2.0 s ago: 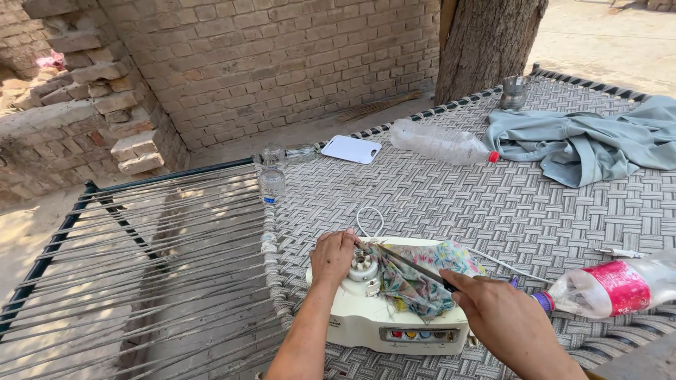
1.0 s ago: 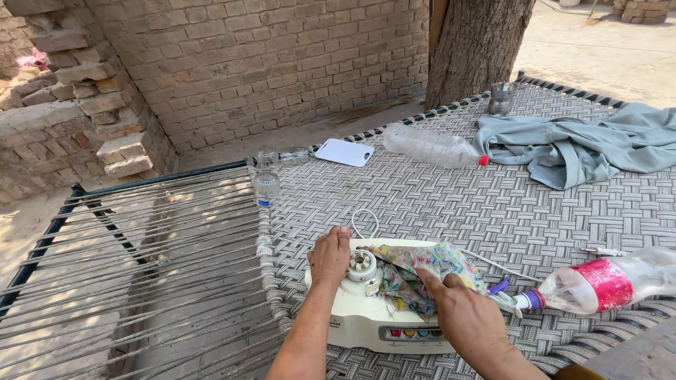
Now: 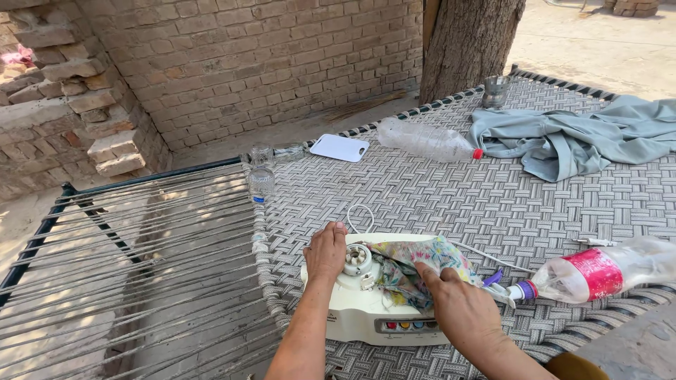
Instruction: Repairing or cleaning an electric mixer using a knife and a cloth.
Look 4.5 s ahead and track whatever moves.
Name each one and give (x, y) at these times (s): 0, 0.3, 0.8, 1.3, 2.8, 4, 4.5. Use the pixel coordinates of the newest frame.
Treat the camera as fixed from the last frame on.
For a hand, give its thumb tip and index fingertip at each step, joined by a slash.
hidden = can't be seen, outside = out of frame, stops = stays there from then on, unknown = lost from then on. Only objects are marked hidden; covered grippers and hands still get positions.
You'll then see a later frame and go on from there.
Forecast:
black-handled knife: (407, 269) (410, 270) (404, 271) (405, 269) (477, 247) (454, 270) (439, 260)
floral cleaning cloth: (415, 264) (416, 266) (421, 263) (422, 261) (448, 256) (428, 242) (425, 239)
right hand: (445, 295)/(421, 259) (452, 301)/(426, 261) (443, 295)/(419, 261) (440, 293)/(418, 260) (504, 280)/(499, 249) (462, 283)/(451, 258) (479, 283)/(454, 258)

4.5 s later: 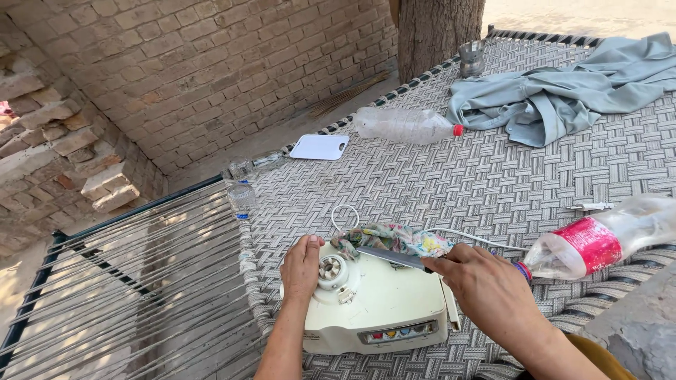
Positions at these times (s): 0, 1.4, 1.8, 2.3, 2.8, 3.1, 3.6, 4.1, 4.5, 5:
black-handled knife: (410, 261) (382, 292) (378, 286) (397, 276) (395, 269) (389, 267) (384, 279) (384, 284) (388, 279) (403, 250)
floral cleaning cloth: (393, 241) (390, 247) (389, 250) (393, 232) (354, 250) (352, 252) (350, 253) (350, 252) (351, 249) (353, 247)
right hand: (452, 280)/(425, 256) (408, 332)/(400, 299) (432, 325)/(395, 283) (438, 308)/(411, 273) (432, 284)/(400, 263) (430, 290)/(394, 267) (417, 309)/(392, 278) (427, 314)/(392, 279) (415, 305)/(392, 276) (432, 257)/(400, 245)

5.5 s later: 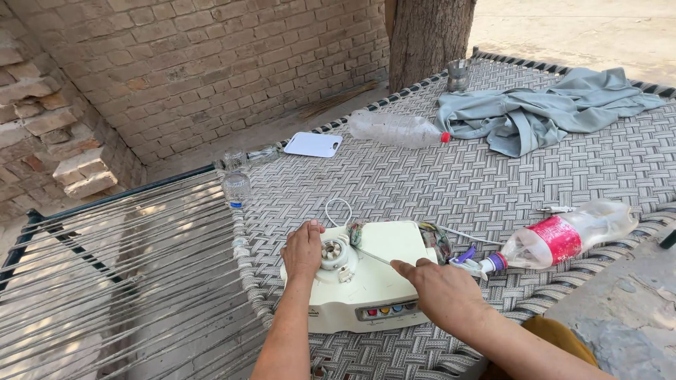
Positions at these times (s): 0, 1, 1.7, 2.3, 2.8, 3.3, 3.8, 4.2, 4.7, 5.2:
black-handled knife: (386, 262) (382, 262) (381, 254) (398, 234) (389, 265) (396, 254) (448, 211) (429, 226) (490, 206) (504, 211)
floral cleaning cloth: (355, 234) (354, 231) (358, 227) (354, 231) (356, 236) (433, 238) (433, 238) (422, 240) (440, 209) (387, 200)
left hand: (314, 221)/(321, 233) (313, 222)/(320, 233) (314, 224)/(321, 235) (314, 221)/(321, 233) (313, 224)/(320, 235) (311, 224)/(318, 235) (329, 218)/(325, 221) (389, 208)/(382, 210) (448, 198)/(446, 194) (368, 143)/(376, 141)
right hand: (428, 294)/(395, 257) (425, 286)/(395, 252) (415, 285)/(394, 252) (423, 242)/(400, 233) (427, 298)/(400, 257) (432, 288)/(411, 257) (444, 239)/(451, 218) (435, 249)/(440, 231) (463, 216)/(453, 203) (481, 216)/(475, 200)

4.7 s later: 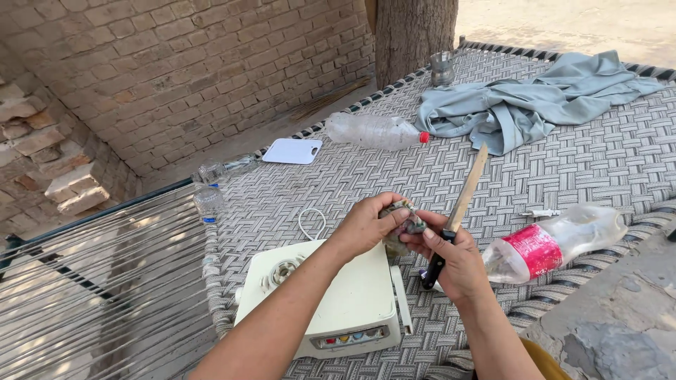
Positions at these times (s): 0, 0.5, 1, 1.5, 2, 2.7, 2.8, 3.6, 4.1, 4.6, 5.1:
black-handled knife: (455, 220) (472, 223) (405, 249) (405, 245) (408, 246) (408, 242) (411, 245) (408, 243) stops
floral cleaning cloth: (401, 224) (313, 231) (334, 297) (354, 285) (373, 310) (363, 288) (368, 301) (319, 301) (293, 312) (271, 325) (253, 314)
left hand: (408, 213)/(409, 207) (279, 172)/(299, 165) (332, 254)/(327, 242) (342, 230)/(338, 227) (381, 251)/(369, 237) (366, 236)/(350, 223) (374, 245)/(359, 227) (355, 342)/(349, 303) (309, 348)/(319, 320) (273, 346)/(286, 323) (246, 312)/(250, 290)
right hand: (426, 231)/(417, 216) (447, 230)/(442, 211) (390, 261)/(388, 249) (392, 260)/(388, 249) (392, 261)/(388, 253) (394, 260)/(390, 254) (397, 260)/(396, 245) stops

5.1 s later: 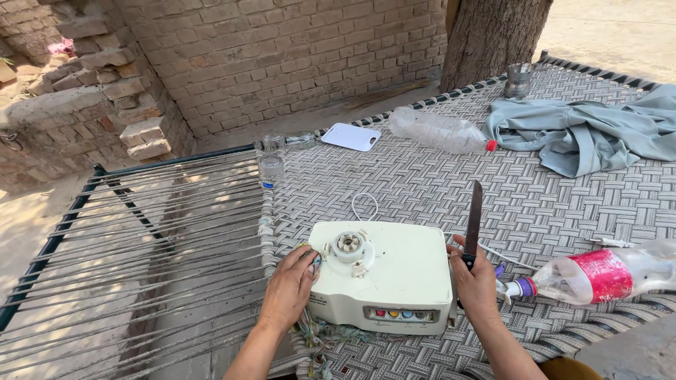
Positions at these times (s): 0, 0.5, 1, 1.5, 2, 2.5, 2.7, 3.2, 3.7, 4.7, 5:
black-handled knife: (471, 236) (469, 236) (470, 237) (473, 240) (465, 243) (458, 237) (458, 237) (459, 237) (455, 236) stops
floral cleaning cloth: (313, 274) (320, 228) (319, 237) (317, 256) (331, 279) (306, 268) (300, 259) (295, 304) (311, 244) (377, 231) (394, 233)
left hand: (309, 271)/(314, 253) (322, 230)/(321, 216) (317, 253)/(325, 236) (324, 274)/(320, 263) (323, 307)/(339, 284) (293, 299)/(313, 269) (291, 278)/(306, 254) (279, 324)/(291, 295) (313, 242)/(307, 235) (384, 236)/(370, 219) (402, 238)/(388, 221)
right hand: (453, 252)/(454, 239) (453, 252)/(454, 238) (454, 252)/(454, 238) (456, 254)/(459, 241) (445, 254)/(452, 245) (444, 256)/(444, 244) (445, 256)/(444, 245) (445, 254)/(443, 245) (444, 255)/(439, 247) stops

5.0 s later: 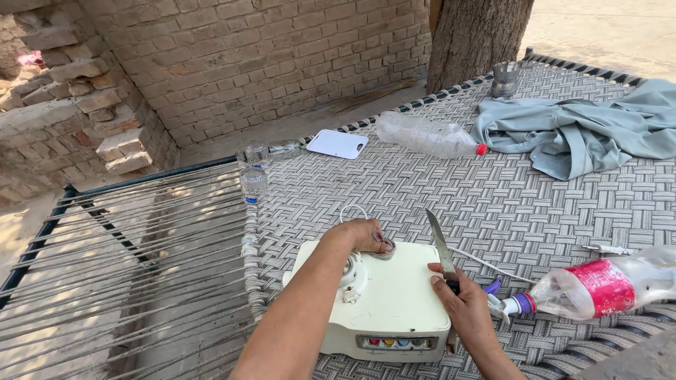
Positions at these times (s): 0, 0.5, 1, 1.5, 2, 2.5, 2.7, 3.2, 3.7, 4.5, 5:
black-handled knife: (446, 258) (444, 258) (446, 261) (445, 259) (440, 267) (405, 269) (403, 272) (402, 273) (402, 272) (404, 278) (407, 275)
floral cleaning cloth: (383, 248) (350, 233) (333, 245) (353, 253) (313, 249) (344, 256) (344, 255) (342, 257) (338, 258) (324, 269) (312, 264)
left hand: (392, 255)/(377, 236) (353, 238)/(345, 227) (324, 252)/(325, 247) (354, 256)/(355, 252) (304, 248)/(303, 243) (350, 269)/(339, 253) (354, 267)/(342, 253) (356, 264)/(343, 250) (347, 254)/(339, 246) (324, 268)/(335, 243) (323, 306)/(319, 262)
right hand: (435, 278)/(430, 269) (435, 279)/(430, 269) (435, 280)/(431, 273) (435, 280)/(430, 273) (435, 275)/(437, 259) (410, 287)/(414, 271) (411, 287)/(413, 268) (415, 289)/(415, 272) (418, 292)/(415, 274) stops

